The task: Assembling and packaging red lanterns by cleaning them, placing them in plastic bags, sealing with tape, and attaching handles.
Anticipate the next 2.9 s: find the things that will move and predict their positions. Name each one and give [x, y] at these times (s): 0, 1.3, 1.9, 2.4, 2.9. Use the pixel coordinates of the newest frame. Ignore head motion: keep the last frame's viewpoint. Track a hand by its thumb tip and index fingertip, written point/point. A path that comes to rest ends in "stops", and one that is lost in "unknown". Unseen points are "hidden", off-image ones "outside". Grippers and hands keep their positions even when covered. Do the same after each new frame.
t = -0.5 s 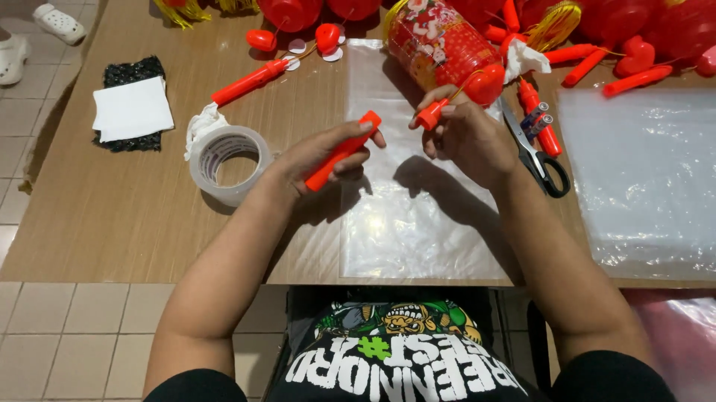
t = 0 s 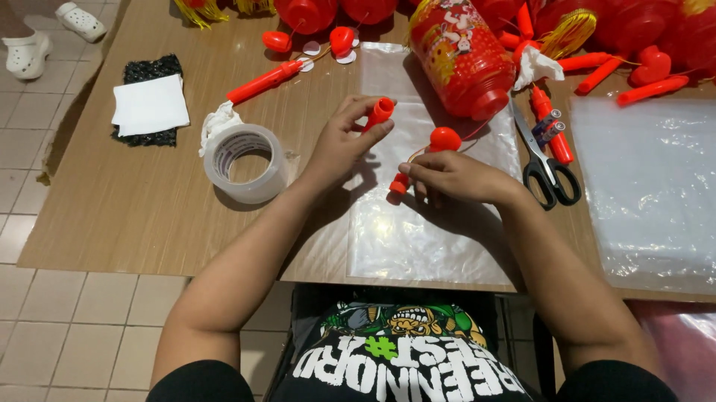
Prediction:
red tube handle: [377, 116] [403, 157] [397, 150] stops
pair of blue and white batteries: [547, 127] [506, 119] [426, 131] [433, 107] hidden
left hand: [396, 128]/[393, 101] [415, 166]/[417, 145] [411, 160]/[409, 141] [411, 158]/[410, 138] [409, 157]/[400, 142]
right hand: [404, 168]/[408, 188] [505, 113]/[508, 102] [416, 144]/[406, 125] [415, 131]/[413, 97] [406, 137]/[394, 99]

